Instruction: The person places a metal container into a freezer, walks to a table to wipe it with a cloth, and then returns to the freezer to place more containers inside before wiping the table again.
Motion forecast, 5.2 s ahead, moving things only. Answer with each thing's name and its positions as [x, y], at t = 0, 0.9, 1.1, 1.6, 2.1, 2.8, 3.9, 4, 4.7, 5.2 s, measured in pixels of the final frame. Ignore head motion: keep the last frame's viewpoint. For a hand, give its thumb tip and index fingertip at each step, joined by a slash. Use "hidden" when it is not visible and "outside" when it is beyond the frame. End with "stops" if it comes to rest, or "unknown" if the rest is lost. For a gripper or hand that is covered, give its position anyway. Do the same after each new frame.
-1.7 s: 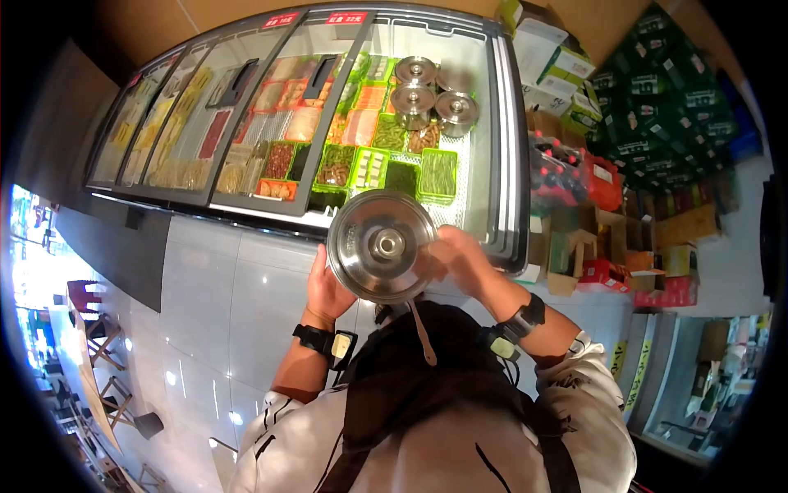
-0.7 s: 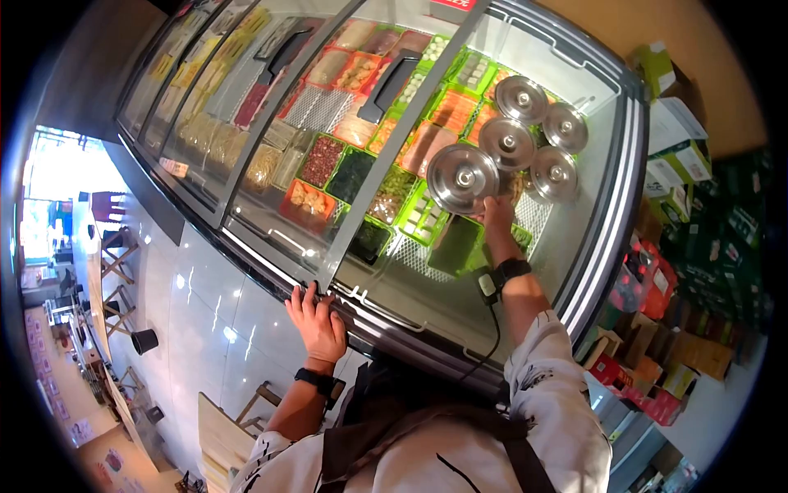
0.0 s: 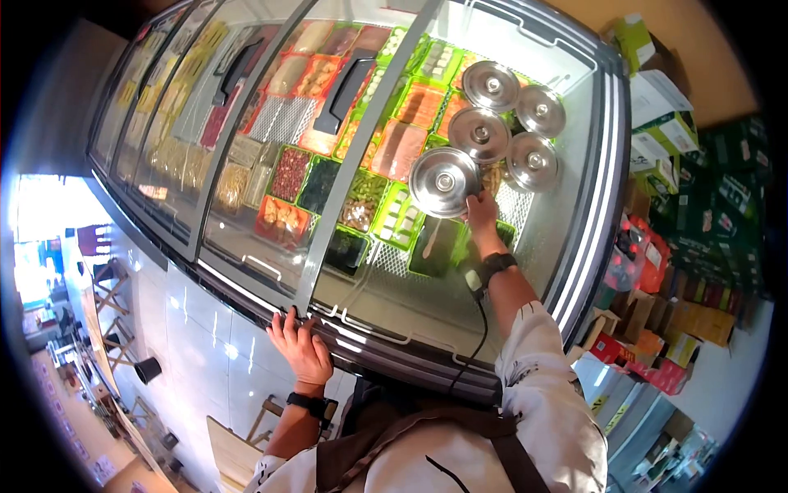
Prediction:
large lidded steel pot: [445, 182] [449, 197] [452, 197] [452, 197] [450, 199] [450, 199] hidden hidden hidden hidden
left hand: [316, 334]/[312, 318] [321, 334]/[318, 320] [322, 334]/[317, 321] [320, 334]/[315, 319] [322, 333]/[315, 319] [320, 334]/[316, 319] [354, 474]/[359, 463] [358, 472]/[362, 461] outside outside
right hand: [469, 193]/[474, 199] [456, 216]/[457, 219] [460, 216]/[461, 220] [466, 214]/[480, 219] [452, 153]/[465, 132] [508, 134]/[514, 122] [331, 475]/[334, 465] [329, 475]/[331, 465] outside unknown

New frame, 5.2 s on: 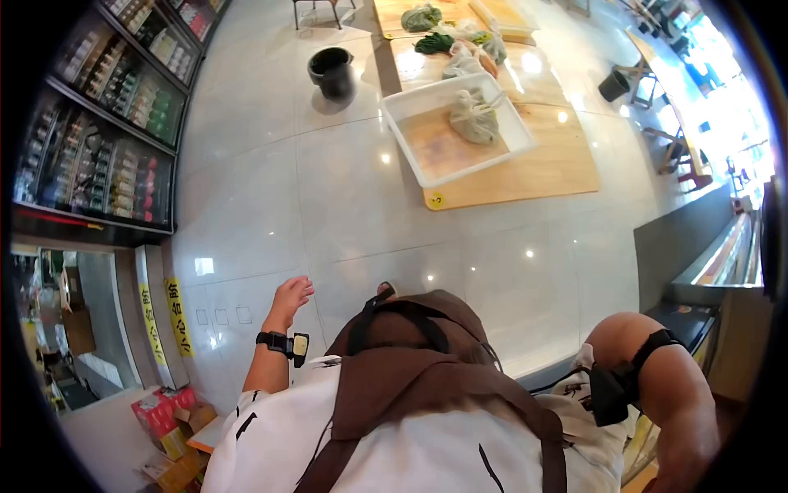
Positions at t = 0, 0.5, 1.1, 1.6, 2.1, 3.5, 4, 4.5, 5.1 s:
plastic bag of pink food: [484, 62] [484, 62] [484, 62] [484, 62] [470, 61] [485, 118] [502, 131] [503, 108] [493, 99]
left hand: [304, 278]/[307, 276] [290, 209]/[294, 212] [266, 118]/[269, 128] [268, 63]/[270, 71] [294, 27]/[293, 34] [381, 7]/[381, 11] [384, 7]/[383, 11] [375, 9]/[374, 13] outside

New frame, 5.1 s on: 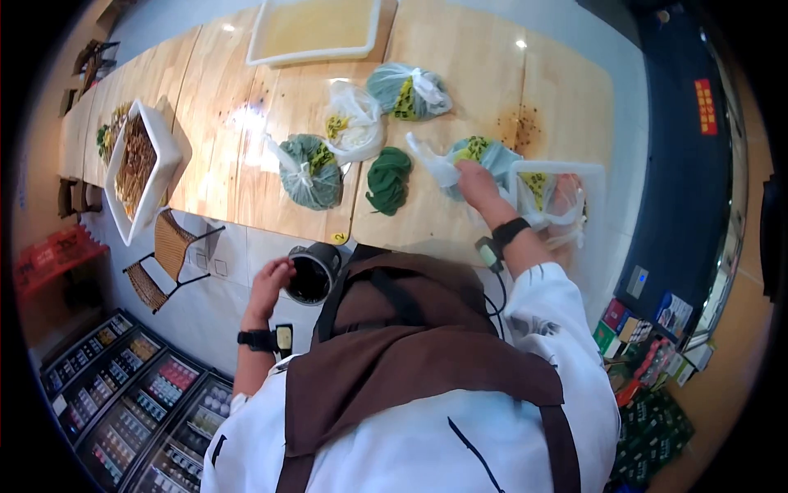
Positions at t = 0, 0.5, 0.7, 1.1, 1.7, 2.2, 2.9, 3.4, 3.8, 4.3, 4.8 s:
plastic bag of greens with yellow print: [474, 166] [434, 200] [410, 217] [399, 209] [392, 202] [399, 226] [362, 189] [355, 236] [318, 210] [329, 223] [322, 236]
left hand: [288, 263]/[292, 257] [416, 232]/[406, 178] [402, 213]/[403, 199] [330, 199]/[340, 199] [387, 264]/[361, 181] [356, 216]/[368, 225] [347, 252]/[352, 250] [299, 251]/[293, 220] [195, 260]/[228, 263] [352, 274]/[358, 256] [339, 271]/[336, 269]
right hand: [464, 172]/[459, 166] [428, 200]/[420, 194] [422, 213]/[406, 199] [476, 196]/[468, 179] [409, 268]/[405, 248] [378, 241]/[372, 224] [357, 206]/[336, 194] [350, 229]/[347, 224] [441, 164]/[445, 161] [329, 291]/[317, 262] [365, 268]/[361, 260]

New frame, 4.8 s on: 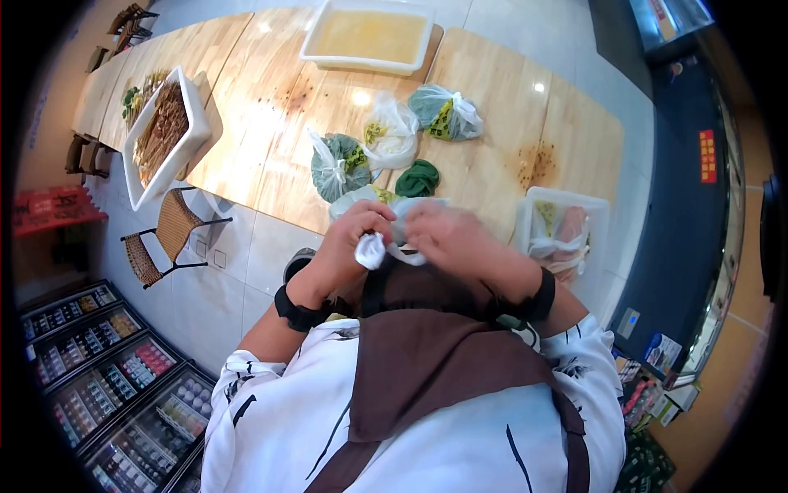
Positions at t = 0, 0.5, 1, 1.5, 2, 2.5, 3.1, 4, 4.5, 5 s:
plastic bag of greens with yellow print: [376, 212] [431, 246] [494, 207] [558, 232] [580, 272] [538, 291] [544, 278] [544, 278] [544, 278] hidden
plastic bag of greens with yellow print: [445, 113] [445, 113] [445, 113] [445, 113] [445, 113] [445, 113] [445, 113] [497, 109] [597, 250] [539, 285]
left hand: [389, 246]/[390, 240] [390, 225]/[386, 215] [451, 238]/[452, 235] [482, 241]/[491, 233] [484, 247]/[490, 244] [485, 255]/[491, 251] [384, 239]/[387, 231] [332, 209]/[335, 202] [397, 228]/[401, 221] [438, 252]/[443, 243]
right hand: [417, 243]/[413, 237] [406, 228]/[396, 215] [470, 243]/[474, 224] [557, 244]/[560, 236] [583, 293]/[589, 286] [545, 302]/[547, 296] [531, 222]/[539, 208] [527, 95]/[514, 91] [616, 270]/[616, 260] [526, 300]/[536, 288]

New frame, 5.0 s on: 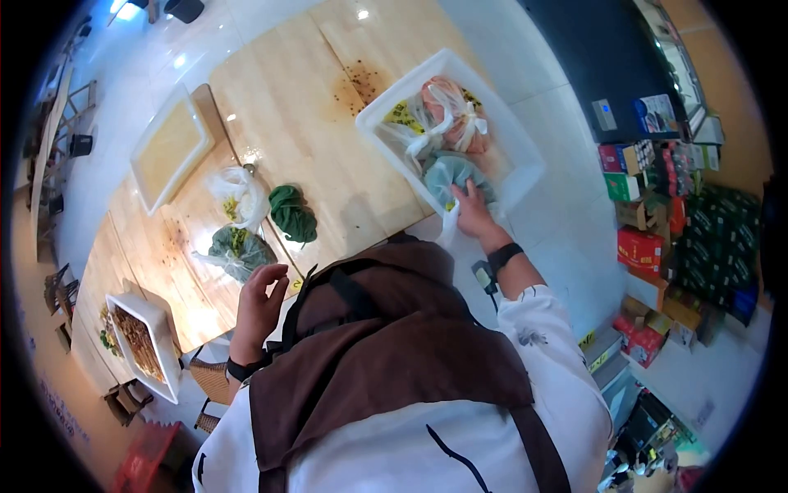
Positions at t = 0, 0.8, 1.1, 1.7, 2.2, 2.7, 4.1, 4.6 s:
plastic bag of greens with yellow print: [240, 253] [236, 252] [210, 262] [173, 326] [227, 230] [447, 124] [468, 155] [468, 155]
left hand: [285, 277]/[284, 267] [239, 258]/[220, 255] [196, 282]/[192, 265] [138, 340]/[138, 310] [229, 254]/[228, 234] [278, 244]/[282, 228] [229, 310]/[231, 302] [225, 289]/[226, 281]
right hand: [456, 204]/[455, 186] [459, 225]/[455, 196] [398, 223]/[390, 197] [201, 250]/[200, 238] [235, 249]/[216, 224] [487, 150]/[483, 133] [293, 221]/[288, 209] [278, 197]/[276, 186]

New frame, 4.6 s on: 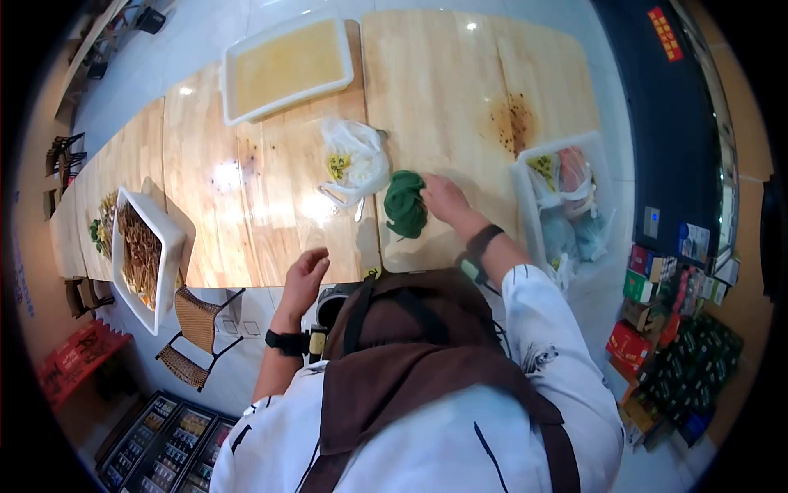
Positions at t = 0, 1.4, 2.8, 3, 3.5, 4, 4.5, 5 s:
white plastic bag with yellow print: [353, 160] [388, 207] [385, 183] stops
small metal ladle: [361, 206] [397, 186] [425, 227] [441, 206] [445, 180] [455, 176] [485, 165] [511, 138]
dark green cloth: [405, 203] [417, 190] [455, 195] [447, 193] [420, 184] [457, 183] [470, 190] [518, 212]
left hand: [326, 260]/[326, 250] [383, 233]/[391, 240] [416, 251]/[424, 259] [421, 261]/[430, 269] [427, 250]/[438, 259] [430, 246]/[434, 252] [454, 247]/[463, 258] [495, 220]/[498, 235]
right hand: [424, 188]/[423, 175] [426, 150]/[425, 147] [458, 153]/[449, 134] [453, 151]/[445, 131] [445, 126]/[441, 120] [481, 136]/[476, 123] [496, 145]/[475, 134] [533, 168]/[516, 157]

